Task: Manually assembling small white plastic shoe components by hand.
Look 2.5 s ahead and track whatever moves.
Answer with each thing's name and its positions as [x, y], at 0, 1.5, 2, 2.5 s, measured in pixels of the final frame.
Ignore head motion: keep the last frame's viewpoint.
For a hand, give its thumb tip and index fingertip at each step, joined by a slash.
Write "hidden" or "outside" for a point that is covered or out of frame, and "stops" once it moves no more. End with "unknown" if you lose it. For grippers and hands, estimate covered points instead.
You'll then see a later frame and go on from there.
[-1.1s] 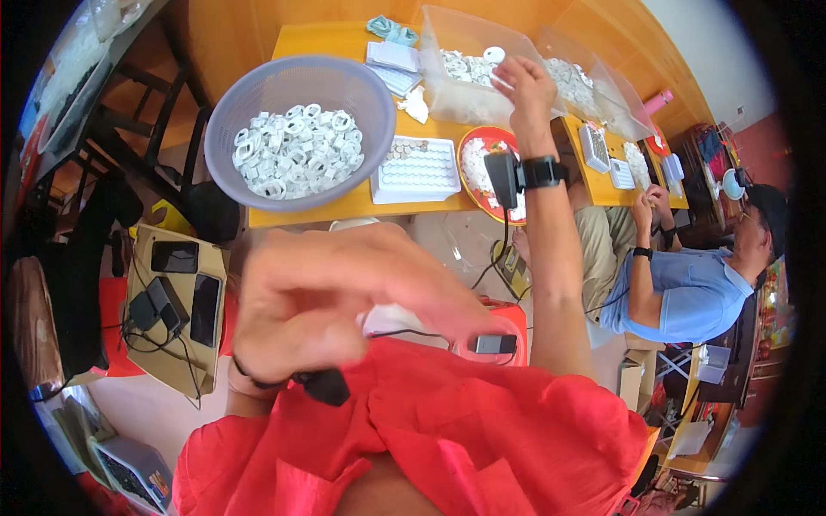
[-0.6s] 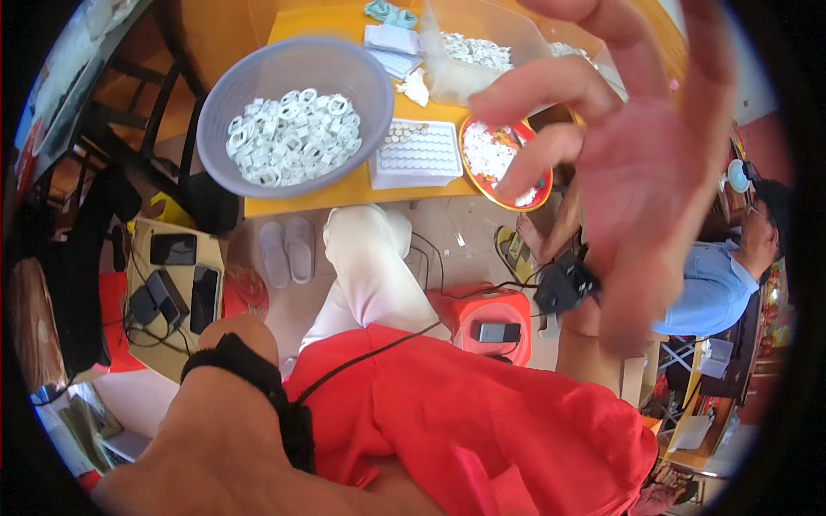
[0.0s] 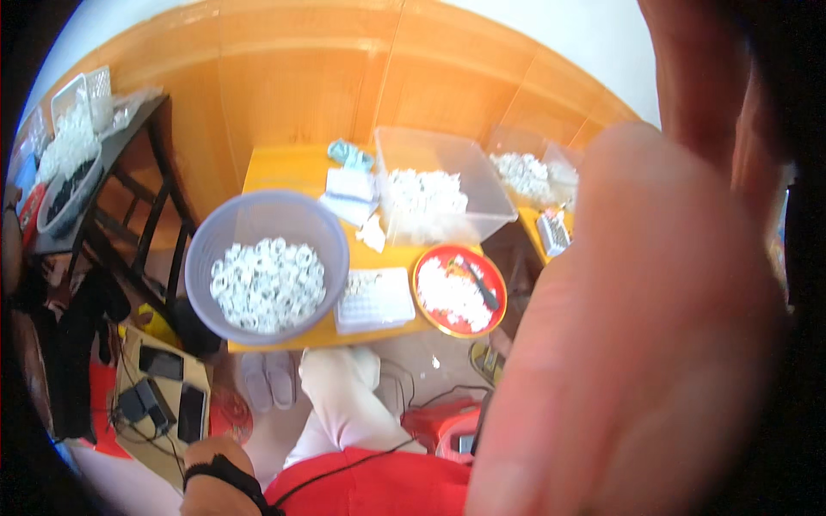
right hand: [544, 148]/[560, 49] [602, 191]/[624, 84] [504, 279]/[524, 152] [308, 297]/[299, 273]

